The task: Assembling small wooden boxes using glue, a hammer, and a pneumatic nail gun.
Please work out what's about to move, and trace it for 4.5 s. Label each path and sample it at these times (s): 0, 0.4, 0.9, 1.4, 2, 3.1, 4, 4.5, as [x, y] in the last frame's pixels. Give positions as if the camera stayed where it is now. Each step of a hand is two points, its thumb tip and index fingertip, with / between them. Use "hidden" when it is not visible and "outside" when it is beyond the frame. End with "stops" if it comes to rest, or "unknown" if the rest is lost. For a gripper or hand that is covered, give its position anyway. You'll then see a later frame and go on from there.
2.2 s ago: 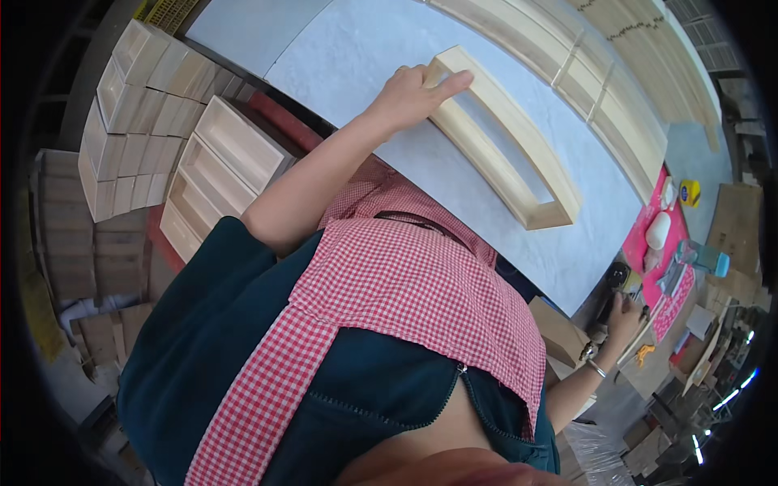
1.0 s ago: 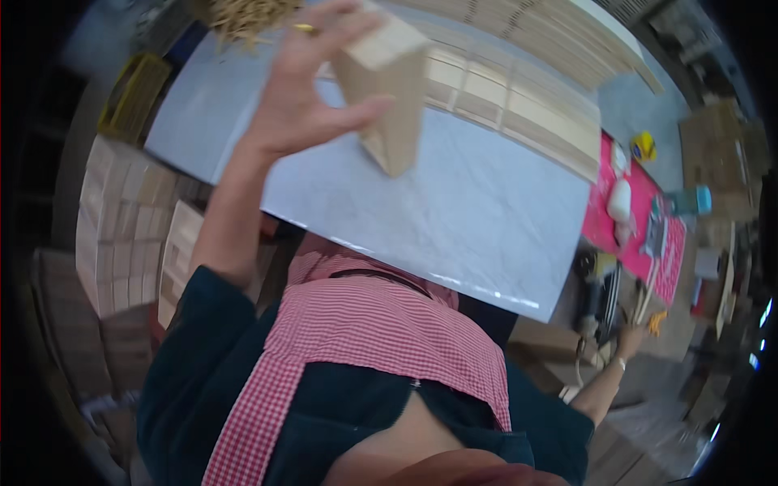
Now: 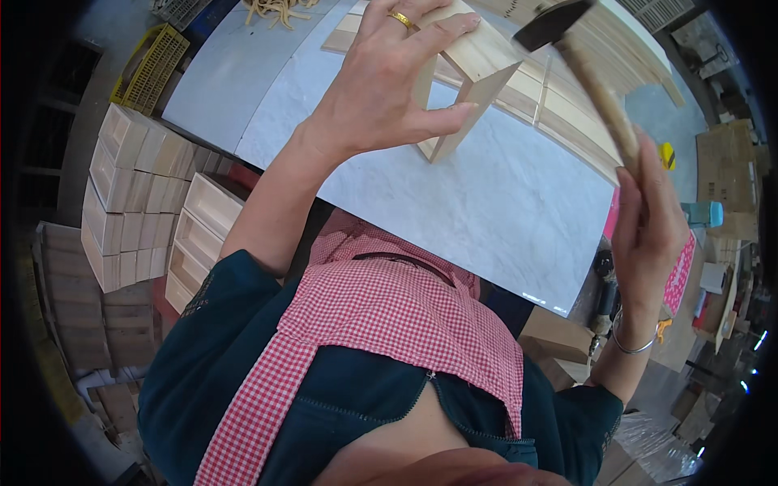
rectangular wooden box frame: [462, 75] [464, 75] [462, 79] [378, 144] [440, 184] [437, 144] stops
wooden-handled hammer: [601, 97] [626, 101] [599, 121] [657, 304] [635, 319] stops
white glue bottle with red nozzle: [639, 205] [639, 205] [639, 205] [639, 205] [640, 195] [431, 167] [396, 134] [413, 112]
left hand: [471, 101]/[481, 20] [469, 102]/[481, 20] [470, 107]/[479, 20] [333, 66]/[333, 71] [361, 139]/[348, 158] [433, 189]/[447, 169] [438, 209]/[444, 184] [437, 209]/[443, 184]
right hand: [623, 173]/[634, 127] [621, 178]/[639, 134] [615, 189]/[627, 159] [644, 325]/[650, 328] [632, 192]/[644, 208] [475, 167]/[502, 145] [430, 139]/[459, 114] [440, 113]/[474, 100]

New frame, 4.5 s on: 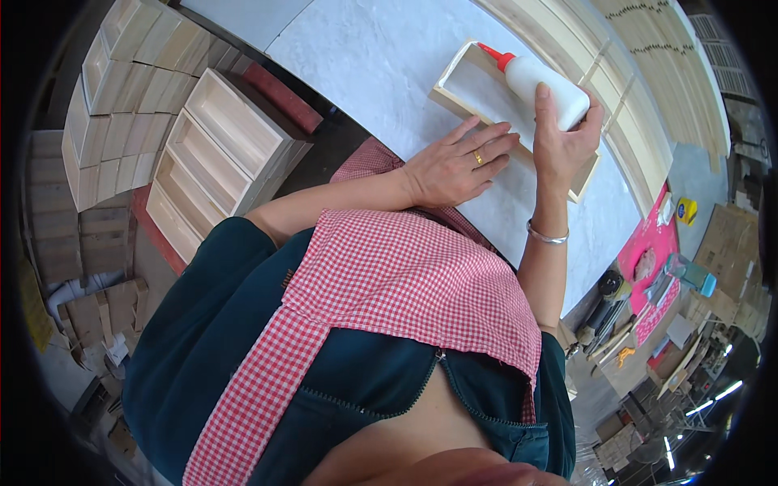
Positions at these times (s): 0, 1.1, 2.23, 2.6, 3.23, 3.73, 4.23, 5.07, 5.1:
white glue bottle with red nozzle: [543, 90] [584, 137] [623, 217] [610, 246] [517, 135] [551, 172] [590, 229] [650, 250] [651, 250]
left hand: [488, 179]/[505, 157] [484, 177]/[495, 156] [481, 175]/[494, 157] [481, 174]/[493, 156] [483, 181]/[491, 167] [486, 178]/[493, 167] [482, 178]/[490, 166] [470, 183]/[494, 171] [472, 184]/[498, 172]
right hand: [539, 90]/[572, 91] [588, 138]/[609, 145] [627, 218]/[640, 227] [615, 246]/[629, 252] [516, 139]/[548, 132] [550, 173]/[581, 171] [593, 228]/[613, 231] [643, 249]/[647, 266] [647, 247]/[651, 265]

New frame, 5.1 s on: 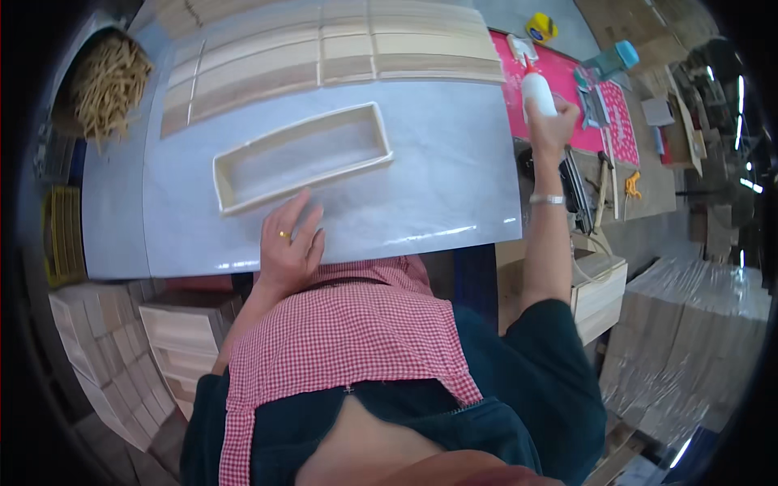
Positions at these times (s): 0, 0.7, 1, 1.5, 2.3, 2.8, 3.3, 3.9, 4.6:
rectangular wooden box frame: [301, 157] [305, 169] [303, 172] [311, 172] [327, 149] stops
wide wooden panel: hidden hidden [563, 349] [583, 365] [293, 183] [294, 181] [310, 178] [325, 181] [333, 179]
left hand: [318, 233]/[319, 209] [291, 195]/[296, 182] [290, 197]/[292, 182] [307, 207]/[303, 175] [234, 214]/[223, 201] [230, 209]/[224, 200] [225, 212]/[220, 203] [235, 224]/[229, 220] [193, 247]/[185, 232]
right hand: [532, 98]/[554, 105] [636, 274]/[638, 277] [547, 351]/[542, 364] [579, 354]/[572, 362] [377, 190]/[344, 153] [384, 193]/[352, 159] [415, 204]/[416, 186] [427, 193]/[427, 192] [609, 207]/[609, 209]

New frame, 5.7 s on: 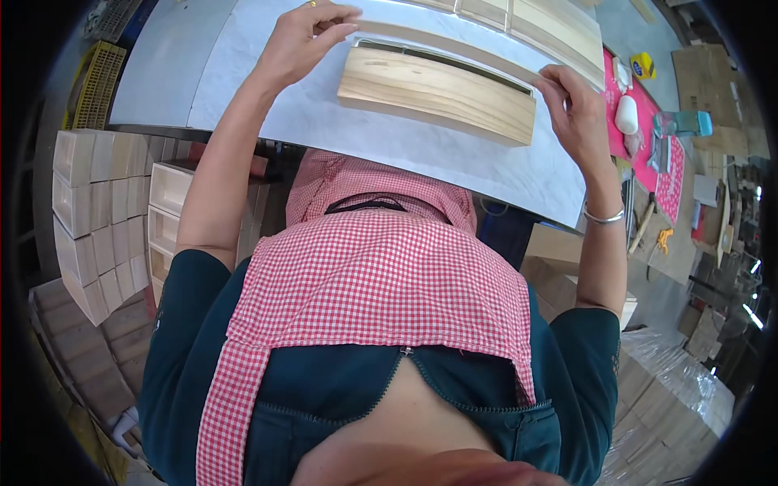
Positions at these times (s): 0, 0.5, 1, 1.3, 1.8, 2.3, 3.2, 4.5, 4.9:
thin wooden strip: [450, 41] [451, 51] [450, 51] [445, 53] [443, 58] [449, 60] [438, 58] [457, 60] [452, 58]
left hand: [353, 28]/[358, 14] [362, 35]/[364, 26] [368, 32]/[371, 20] [361, 31]/[358, 29] [362, 38]/[356, 39] [383, 59]/[368, 21] [477, 135]/[500, 87] [471, 131]/[509, 86] [475, 135]/[506, 90]
right hand: [541, 88]/[544, 82] [537, 87]/[537, 80] [537, 83]/[535, 76] [538, 83]/[536, 85] [537, 89]/[536, 90] [540, 110]/[539, 107] [528, 110]/[528, 105] [530, 116]/[530, 107] [523, 109]/[523, 103]

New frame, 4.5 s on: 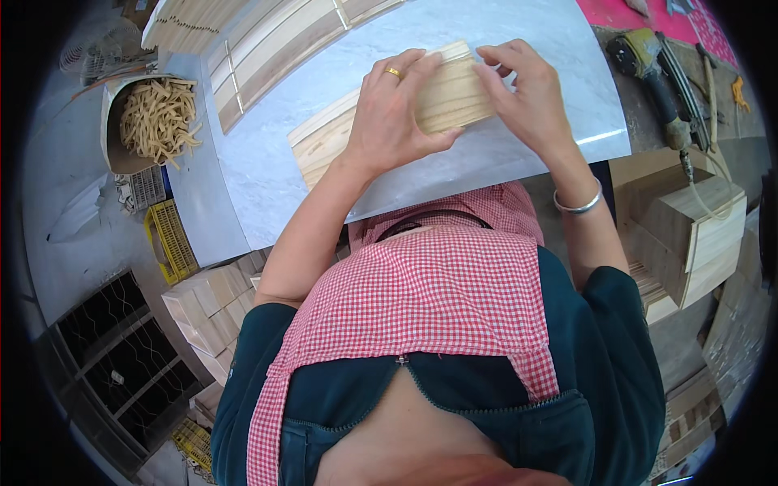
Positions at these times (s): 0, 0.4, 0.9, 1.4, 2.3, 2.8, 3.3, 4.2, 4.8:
thin wooden strip: [365, 90] [363, 89] [364, 94] [359, 95] [358, 102] [357, 98] [359, 95] [366, 94] [347, 103]
pneumatic nail gun: [659, 87] [659, 87] [662, 84] [666, 40] [613, 130] [605, 103] [599, 93] [570, 30] [591, 63]
left hand: [446, 128]/[439, 60] [453, 129]/[444, 64] [456, 122]/[447, 60] [466, 120]/[444, 50] [472, 112]/[445, 61] [474, 118]/[445, 68] [473, 114]/[444, 68] [469, 113]/[443, 67] [352, 174]/[318, 111]
right hand: [487, 70]/[481, 59] [475, 68]/[471, 61] [606, 71]/[622, 47] [656, 60]/[669, 49] [569, 173]/[582, 166] [557, 144]/[573, 141] [550, 129]/[568, 137] [527, 65]/[550, 74] [550, 100]/[574, 104]

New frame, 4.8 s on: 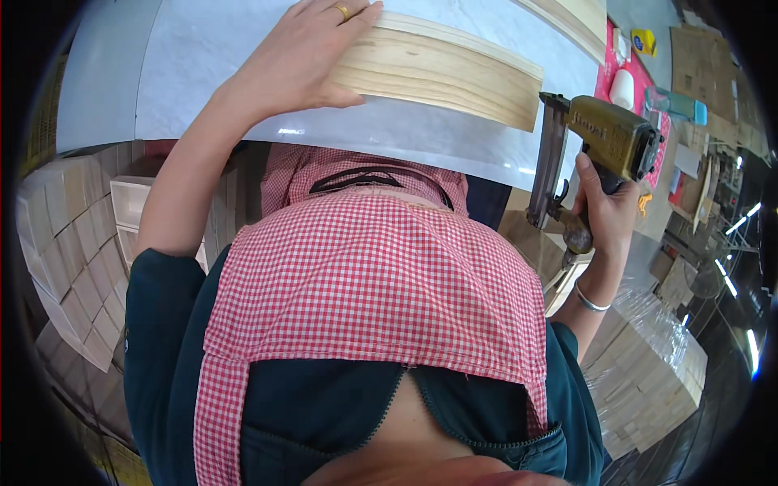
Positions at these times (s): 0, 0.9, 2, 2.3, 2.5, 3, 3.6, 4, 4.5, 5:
rectangular wooden box frame: hidden hidden [396, 57] [396, 57] [396, 58] [397, 55] [405, 81] [400, 83] stops
wide wooden panel: [428, 75] [474, 70] [466, 57] [446, 43] [438, 40] [429, 65] [449, 69] stops
thin wooden strip: [440, 33] [490, 36] [481, 30] [467, 22] [459, 20] [446, 20] [440, 24] [432, 24] stops
pneumatic nail gun: [598, 148] [573, 152] [520, 129] [514, 90] [513, 83] [515, 67] [537, 40] [527, 32] stops
left hand: [359, 94]/[382, 9] [429, 90]/[434, 20] [415, 87]/[444, 2] [416, 84]/outside [415, 83]/outside [409, 82]/outside [418, 30]/[403, 24] [413, 28]/[398, 20] stops
right hand: [581, 158]/[585, 167] [551, 171]/[558, 174] [479, 169]/[505, 147] [477, 127]/[499, 117] [476, 131]/[497, 103] [485, 101]/[507, 103] [508, 75]/[529, 62] [501, 63]/[523, 56] [502, 65]/[520, 68] [507, 52]/[527, 60]

